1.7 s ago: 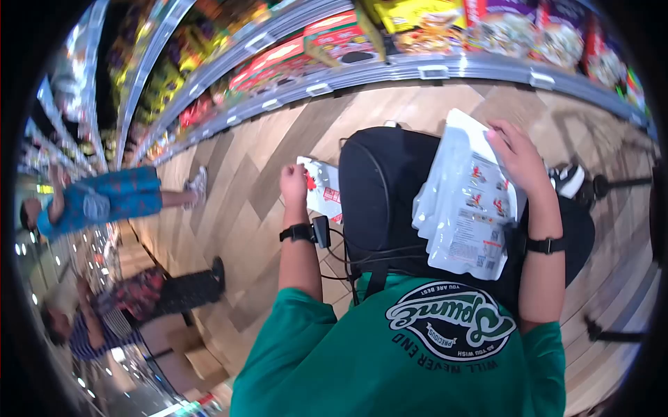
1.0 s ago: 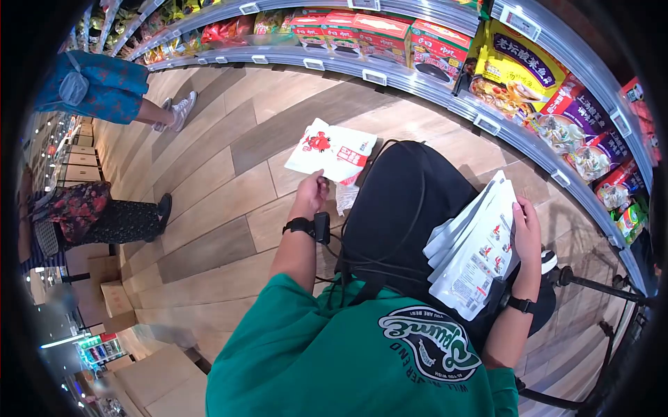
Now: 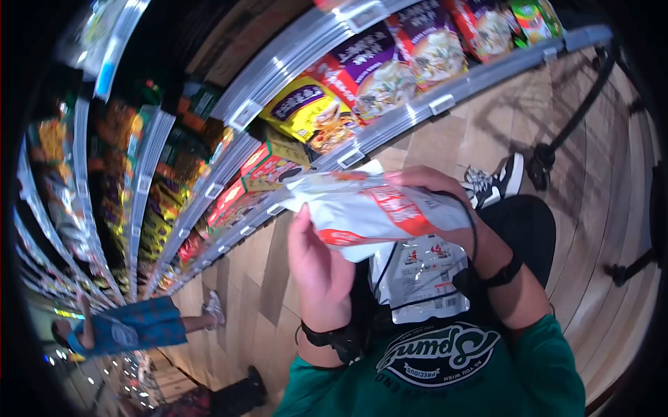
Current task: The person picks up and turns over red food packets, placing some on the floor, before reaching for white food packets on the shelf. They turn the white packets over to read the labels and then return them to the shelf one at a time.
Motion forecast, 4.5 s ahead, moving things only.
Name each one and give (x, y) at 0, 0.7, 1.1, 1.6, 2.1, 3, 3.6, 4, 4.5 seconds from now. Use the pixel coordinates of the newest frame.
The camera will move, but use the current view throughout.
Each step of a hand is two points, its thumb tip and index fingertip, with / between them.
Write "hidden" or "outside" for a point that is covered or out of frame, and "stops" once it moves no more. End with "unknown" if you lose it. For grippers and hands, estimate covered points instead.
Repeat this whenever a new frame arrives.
bunch of white crayfish seasoning packets: (376, 212) (149, 353) (184, 346) (252, 293) (254, 282) (390, 188) (399, 181) (381, 205) (373, 236)
left hand: (300, 208)/(323, 179) (140, 391)/(134, 384) (165, 371)/(159, 369) (220, 294)/(227, 288) (222, 293)/(227, 277) (362, 232)/(357, 207) (214, 251)/(214, 239) (246, 259)/(239, 249) (338, 188)/(332, 178)
right hand: (407, 220)/(400, 172) (288, 322)/(256, 302) (378, 302)/(364, 284) (356, 326)/(349, 303) (339, 324)/(322, 301) (425, 200)/(418, 178) (431, 191)/(421, 175) (413, 213)/(404, 200) (399, 237)/(392, 217)

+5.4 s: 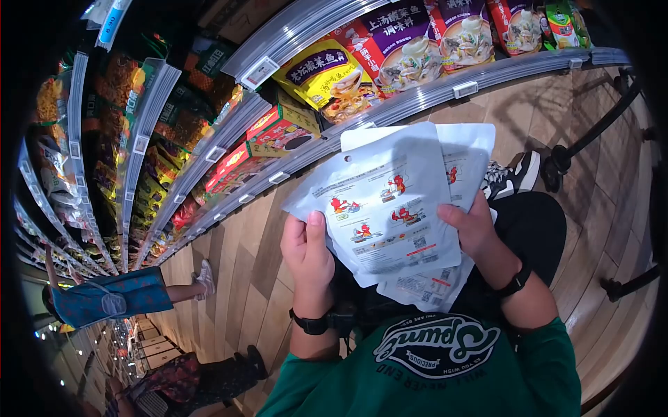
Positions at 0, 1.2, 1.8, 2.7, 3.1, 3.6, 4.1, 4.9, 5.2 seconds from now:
bunch of white crayfish seasoning packets: (384, 200) (406, 205) (402, 51) (215, 59) outside (214, 9) (220, 9) stops
white crayfish seasoning packet: (430, 286) (430, 286) (430, 286) (430, 286) (430, 286) (430, 286) (430, 286) (430, 286) (434, 239)
left hand: (314, 215)/(315, 193) (348, 185)/(355, 181) (444, 213)/(369, 135) (268, 97)/(254, 82) (229, 108)/(220, 97) (231, 108)/(228, 98) (232, 103)/(232, 94) (300, 85)/(301, 76) (414, 149)/(408, 133)
right hand: (441, 207)/(431, 184) (435, 214)/(418, 186) (438, 143)/(434, 104) (260, 16)/(276, 1) outside outside (237, 30)/(223, 22) (480, 246)/(478, 215) (468, 214)/(469, 193)

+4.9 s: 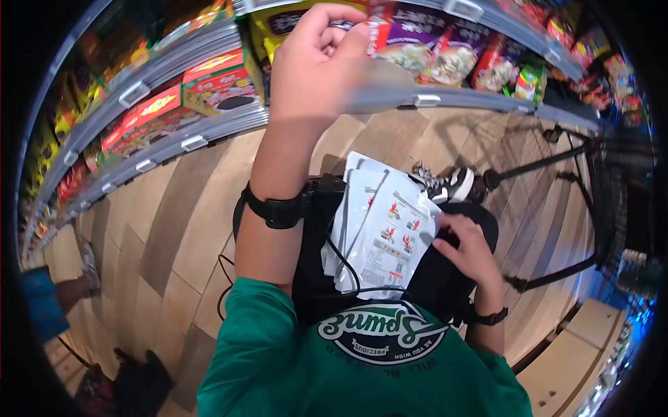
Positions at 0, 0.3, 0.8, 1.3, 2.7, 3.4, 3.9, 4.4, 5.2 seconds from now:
white crayfish seasoning packet: (391, 235) (395, 236) (422, 230) (484, 118) hidden outside stops
white crayfish seasoning packet: hidden hidden hidden (382, 235) (382, 235) (382, 235) (382, 235) (381, 234) (410, 212)
left hand: (367, 33)/(363, 24) (417, 148)/(412, 130) (416, 205)/(414, 193) (406, 185)/(391, 131) (342, 135)/(351, 135) (369, 146)/(369, 142) (368, 148)/(368, 142) (377, 182)/(375, 167) (475, 167)/(470, 175)
right hand: (441, 245)/(442, 218) (427, 215)/(429, 196) (455, 196)/(449, 187) (465, 177)/(457, 159) outside unknown

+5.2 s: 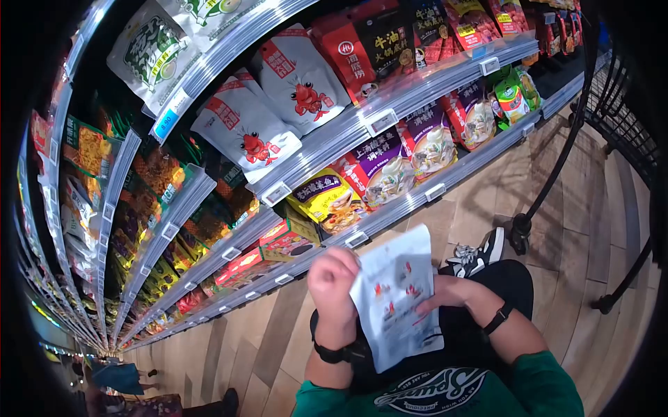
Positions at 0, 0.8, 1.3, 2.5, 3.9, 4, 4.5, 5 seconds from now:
white crayfish seasoning packet: (297, 81) (297, 81) (301, 86) (300, 84) (263, 107) (263, 107) hidden hidden
white crayfish seasoning packet: (399, 298) (424, 249) (404, 215) (407, 220) (328, 201) (328, 193) (279, 82) (292, 84)
left hand: (360, 268)/(348, 275) (403, 279)/(401, 266) (384, 239)/(386, 227) (390, 244)/(385, 231) (314, 257)/(319, 238) (315, 245)/(320, 231) (322, 238)/(326, 232) (329, 239)/(334, 233)
right hand: (416, 311)/(401, 295) (269, 108)/(275, 79) (244, 66)/(260, 74) (248, 70)/(254, 63) (339, 228)/(339, 203) (337, 223)/(338, 209) (308, 89)/(314, 85) (314, 94)/(333, 73)

